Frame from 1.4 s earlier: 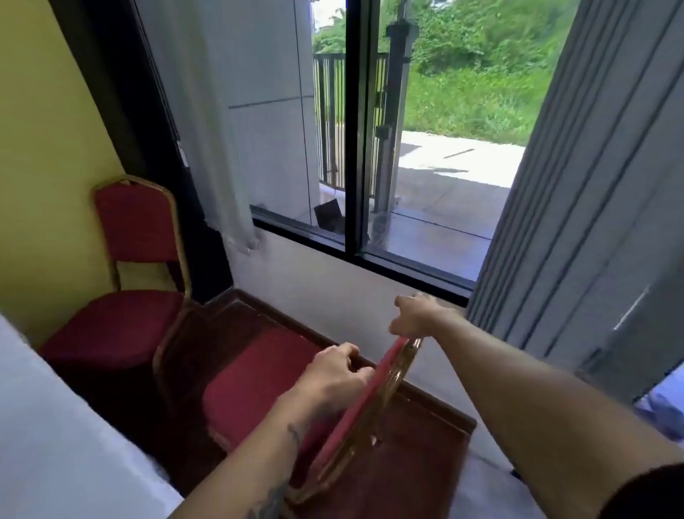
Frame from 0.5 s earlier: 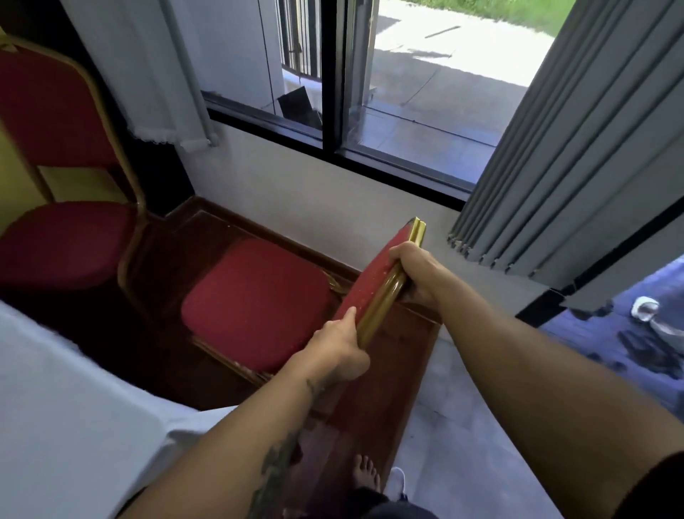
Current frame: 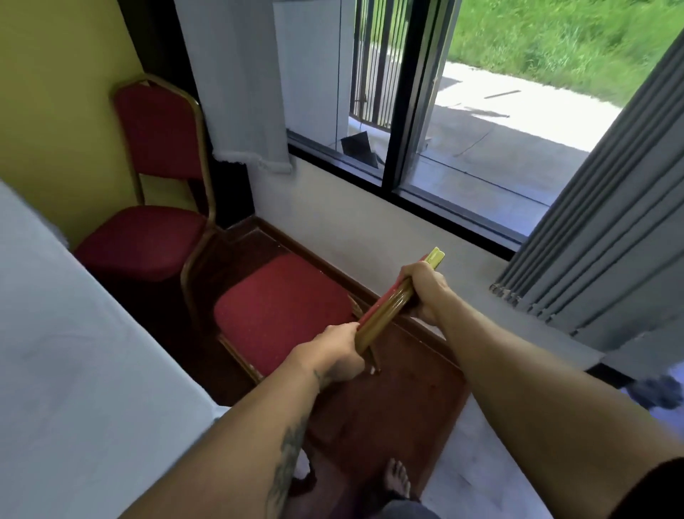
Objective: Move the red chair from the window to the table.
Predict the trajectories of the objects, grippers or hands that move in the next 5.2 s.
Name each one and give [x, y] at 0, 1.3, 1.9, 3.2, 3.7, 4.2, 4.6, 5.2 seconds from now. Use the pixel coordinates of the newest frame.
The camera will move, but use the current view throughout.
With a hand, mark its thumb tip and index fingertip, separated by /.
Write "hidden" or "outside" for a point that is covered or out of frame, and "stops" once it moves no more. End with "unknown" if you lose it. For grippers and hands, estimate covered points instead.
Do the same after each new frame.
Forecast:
red chair with gold frame: [315, 317] [279, 292] [291, 295] [234, 293] [207, 307] [184, 320] [172, 324] [169, 299]
left hand: [367, 366]/[373, 345] [343, 298]/[332, 299] [374, 284]/[362, 287] [322, 235]/[311, 237] [291, 232]/[261, 236] [268, 252]/[237, 257] [258, 257]/[236, 271] [177, 164]/[179, 166]
right hand: [397, 283]/[400, 279] [341, 229]/[338, 233] [349, 226]/[341, 231] [279, 190]/[277, 191] [241, 190]/[237, 199] [216, 204]/[220, 218] [202, 212]/[216, 223] [205, 145]/[190, 144]

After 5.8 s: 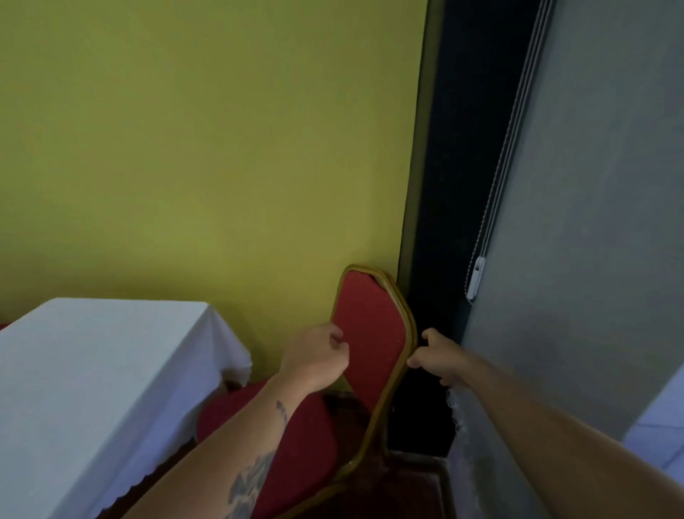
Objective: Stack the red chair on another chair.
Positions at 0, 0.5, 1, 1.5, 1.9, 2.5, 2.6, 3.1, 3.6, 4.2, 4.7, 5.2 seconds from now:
red chair with gold frame: [331, 412] [331, 412] [362, 380] [343, 387] [293, 402] [291, 416] [292, 414] [290, 416] [279, 436] [211, 454] [187, 446] [181, 443]
left hand: [343, 338]/[345, 332] [372, 290]/[369, 284] [398, 286]/[377, 271] [377, 297]/[354, 277] [361, 331]/[354, 314] [389, 354]/[347, 350] [387, 354]/[347, 349] [379, 380]/[342, 358] [369, 428]/[335, 392] [265, 467]/[262, 432] [198, 480]/[211, 429] [187, 462]/[194, 418]
right hand: [407, 362]/[419, 336] [402, 336]/[412, 323] [398, 337]/[399, 337] [375, 348]/[378, 343] [393, 342]/[383, 349] [352, 306]/[355, 305] [351, 309]/[354, 309] [351, 323]/[352, 322] [344, 348]/[345, 347] [267, 377]/[269, 376] [225, 382]/[236, 380] [211, 367]/[223, 364]

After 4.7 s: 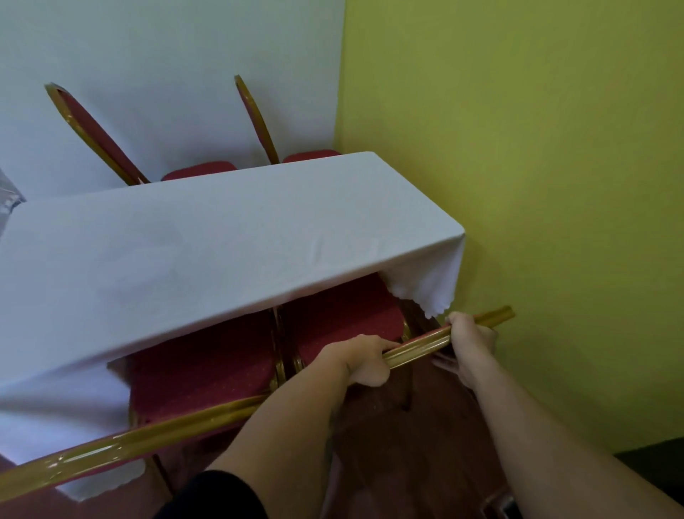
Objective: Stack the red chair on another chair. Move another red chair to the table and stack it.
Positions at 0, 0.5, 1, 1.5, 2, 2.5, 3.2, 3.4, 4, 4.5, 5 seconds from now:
red chair with gold frame: [192, 396] [192, 396] [192, 396] [215, 393] [189, 398] [173, 375] stops
red chair with gold frame: [374, 326] [373, 317] [367, 325] [355, 309] stops
red chair with white legs: [128, 169] [128, 169] [128, 169] [128, 169] [128, 169] [128, 169] [128, 169] [128, 169] [128, 169] [125, 147] [145, 162]
left hand: [373, 372]/[404, 345] [374, 349]/[398, 322] [319, 367]/[330, 349] [101, 494]/[138, 433] [43, 486]/[88, 446] [63, 372]/[99, 344] outside outside outside [11, 73]/[18, 78] [63, 97]/[49, 83]
right hand: [444, 322]/[450, 328] [440, 297]/[449, 302] [423, 289]/[421, 308] [229, 390]/[244, 403] [252, 376]/[269, 377] [201, 325]/[244, 314] outside outside [14, 108]/[31, 110] [43, 110]/[59, 109] [63, 122]/[78, 121]

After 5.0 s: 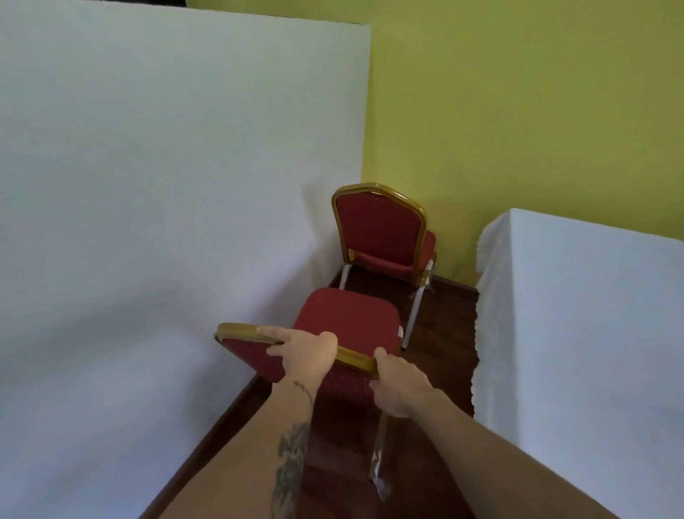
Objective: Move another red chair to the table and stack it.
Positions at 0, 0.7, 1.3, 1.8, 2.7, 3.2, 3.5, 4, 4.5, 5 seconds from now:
red chair with white legs: [342, 353] [372, 376] [381, 371] [390, 376] [392, 381] [405, 370] [408, 360] [398, 371] [454, 324] [454, 324]
left hand: [323, 339]/[256, 331] [347, 356]/[285, 325] [339, 338]/[303, 293] [333, 327]/[309, 279] [343, 318]/[336, 268] [369, 308]/[364, 259] [381, 293]/[377, 250] [374, 247]/[378, 245] [348, 183]/[357, 186] [362, 183]/[371, 177]
right hand: [370, 381]/[374, 362] [387, 424]/[391, 404] [340, 392]/[361, 389] [322, 383]/[341, 382] [315, 369]/[340, 373] [338, 350]/[365, 357] [347, 331]/[373, 333] [351, 300]/[385, 289] [365, 231]/[387, 222] [388, 204]/[404, 192]

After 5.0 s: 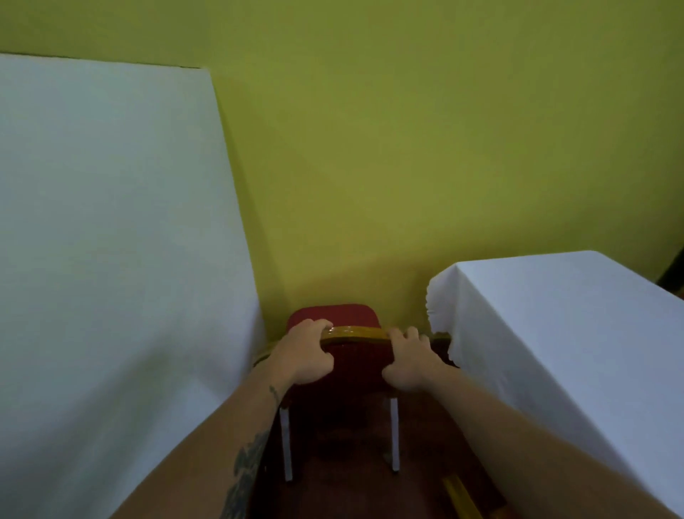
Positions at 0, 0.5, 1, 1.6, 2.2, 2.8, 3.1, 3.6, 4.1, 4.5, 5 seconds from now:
red chair with white legs: [347, 353] [346, 351] [347, 369] [359, 389] [366, 396] [397, 396] [411, 389] [438, 381] [438, 359] [438, 362] [444, 391]
left hand: [327, 355]/[330, 326] [328, 351]/[344, 337] [298, 372]/[313, 363] [323, 374]/[274, 369] [302, 364]/[274, 346] [333, 340]/[320, 320] [353, 331]/[341, 313] [393, 318]/[373, 297] [411, 309]/[378, 286] [418, 313]/[394, 286] [425, 353]/[407, 303]
right hand: [385, 371]/[390, 330] [371, 349]/[388, 340] [346, 394]/[363, 390] [349, 428]/[359, 415] [307, 425]/[321, 412] [323, 391]/[346, 372] [345, 379]/[366, 364] [387, 360]/[400, 350] [409, 356]/[416, 349] [412, 366]/[427, 353] [474, 443]/[489, 442]

